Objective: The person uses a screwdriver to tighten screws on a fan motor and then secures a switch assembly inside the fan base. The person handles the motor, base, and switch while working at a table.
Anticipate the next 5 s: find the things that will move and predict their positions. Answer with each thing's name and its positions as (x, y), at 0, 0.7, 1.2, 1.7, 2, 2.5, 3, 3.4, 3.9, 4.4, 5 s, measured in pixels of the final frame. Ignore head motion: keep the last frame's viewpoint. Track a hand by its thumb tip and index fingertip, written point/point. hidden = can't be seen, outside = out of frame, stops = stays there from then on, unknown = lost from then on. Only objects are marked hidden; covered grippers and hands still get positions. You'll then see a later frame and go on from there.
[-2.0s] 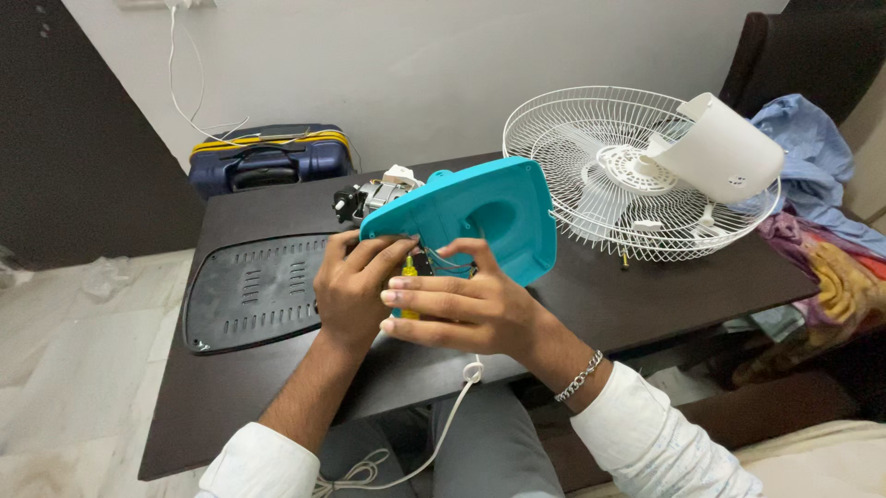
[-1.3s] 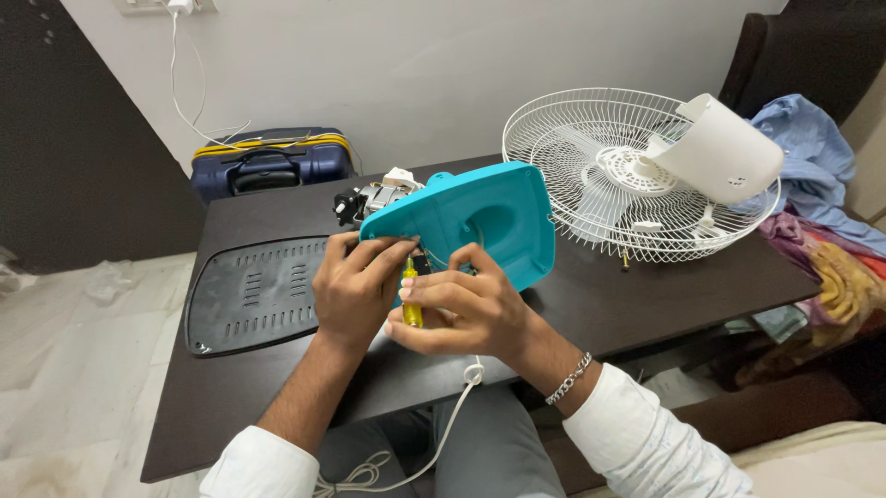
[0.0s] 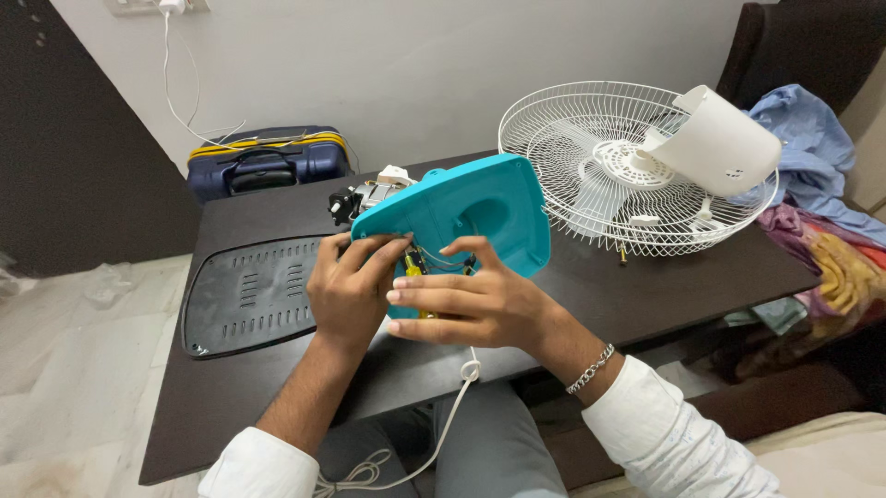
yellow-handled screwdriver: (415, 277) (419, 275) (454, 287) (466, 276) (455, 271) (350, 294) (301, 332) (304, 343) (330, 325) (429, 296) (469, 304)
teal fan base with motor and wiring: (454, 228) (454, 228) (450, 244) stops
small metal screw: hidden hidden hidden hidden hidden (194, 336) (212, 341) (216, 339) (217, 326) (375, 313) (425, 313)
left hand: (395, 252)/(405, 235) (400, 252)/(409, 237) (398, 250)/(389, 234) (402, 275)/(367, 245) (301, 283)/(279, 281) (185, 338)/(185, 324) (209, 343)/(208, 337) (213, 344)/(212, 336) (214, 329)/(215, 325) (369, 318)/(363, 306) (418, 321)/(416, 307)
right hand: (412, 325)/(394, 329) (426, 303)/(423, 303) (438, 322)/(441, 304) (472, 297)/(468, 288) (457, 292)/(456, 284) (365, 311)/(360, 302) (320, 345)/(313, 334) (315, 352)/(307, 334) (341, 337)/(336, 317) (406, 321)/(402, 304) (441, 318)/(437, 312)

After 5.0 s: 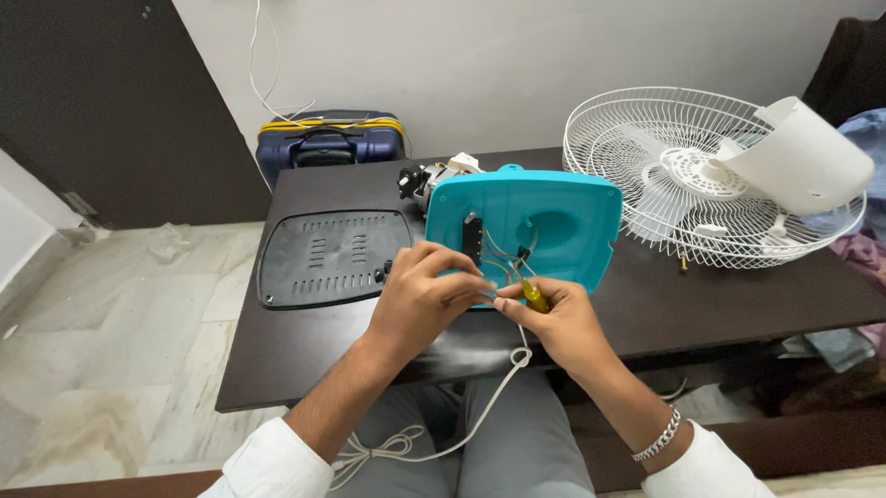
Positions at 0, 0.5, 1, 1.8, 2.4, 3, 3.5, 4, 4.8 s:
yellow-handled screwdriver: (532, 293) (509, 301) (485, 298) (489, 280) (495, 276) (494, 277) (495, 278) (500, 279) (501, 284)
left hand: (485, 301)/(486, 287) (467, 292)/(461, 263) (458, 289)/(456, 272) (460, 288)/(452, 264) (460, 289)/(451, 262) (463, 289)/(451, 264) (465, 289)/(434, 257) (475, 298)/(472, 269) (480, 291)/(477, 275)
right hand: (503, 303)/(498, 297) (501, 308)/(500, 289) (485, 307)/(487, 289) (491, 293)/(488, 275) (496, 288)/(492, 271) (494, 290)/(494, 273) (494, 287)/(504, 271) stops

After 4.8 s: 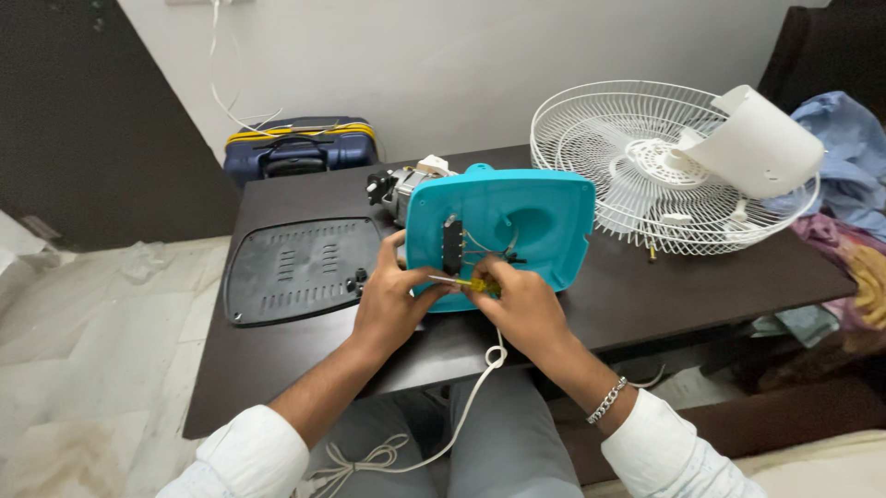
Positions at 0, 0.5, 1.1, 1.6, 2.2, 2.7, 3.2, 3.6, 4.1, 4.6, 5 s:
yellow-handled screwdriver: (472, 284) (462, 306) (469, 300) (470, 296) (478, 301) (496, 300) (509, 290) (502, 317) (498, 320) (487, 320) (483, 317)
right hand: (466, 289)/(479, 274) (465, 308)/(465, 289) (474, 301)/(466, 282) (478, 296)/(466, 280) (462, 294)/(470, 280) (484, 314)/(492, 280) (515, 302)/(512, 281) (504, 329)/(509, 312) (489, 325)/(503, 316) (475, 320)/(499, 328) (474, 318)/(494, 332)

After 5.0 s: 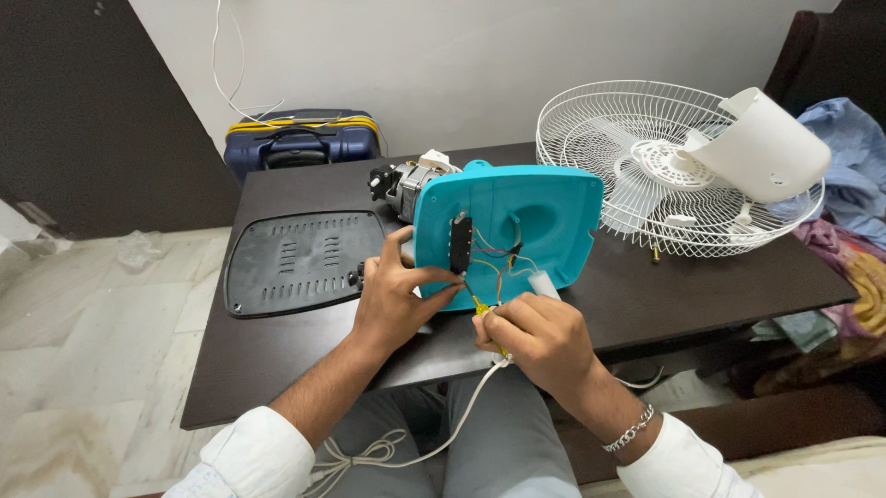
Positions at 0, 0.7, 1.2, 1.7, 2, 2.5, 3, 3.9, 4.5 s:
yellow-handled screwdriver: (486, 315) (484, 315) (486, 314) (475, 315) (473, 316) (470, 322) (462, 323) stops
right hand: (476, 316)/(497, 330) (463, 331)/(483, 319) (473, 341)/(479, 336) (469, 350)/(456, 350) (467, 349)/(457, 347) (467, 349)/(448, 358) (452, 359)/(433, 365) (449, 345)/(437, 350) (453, 349)/(435, 360)

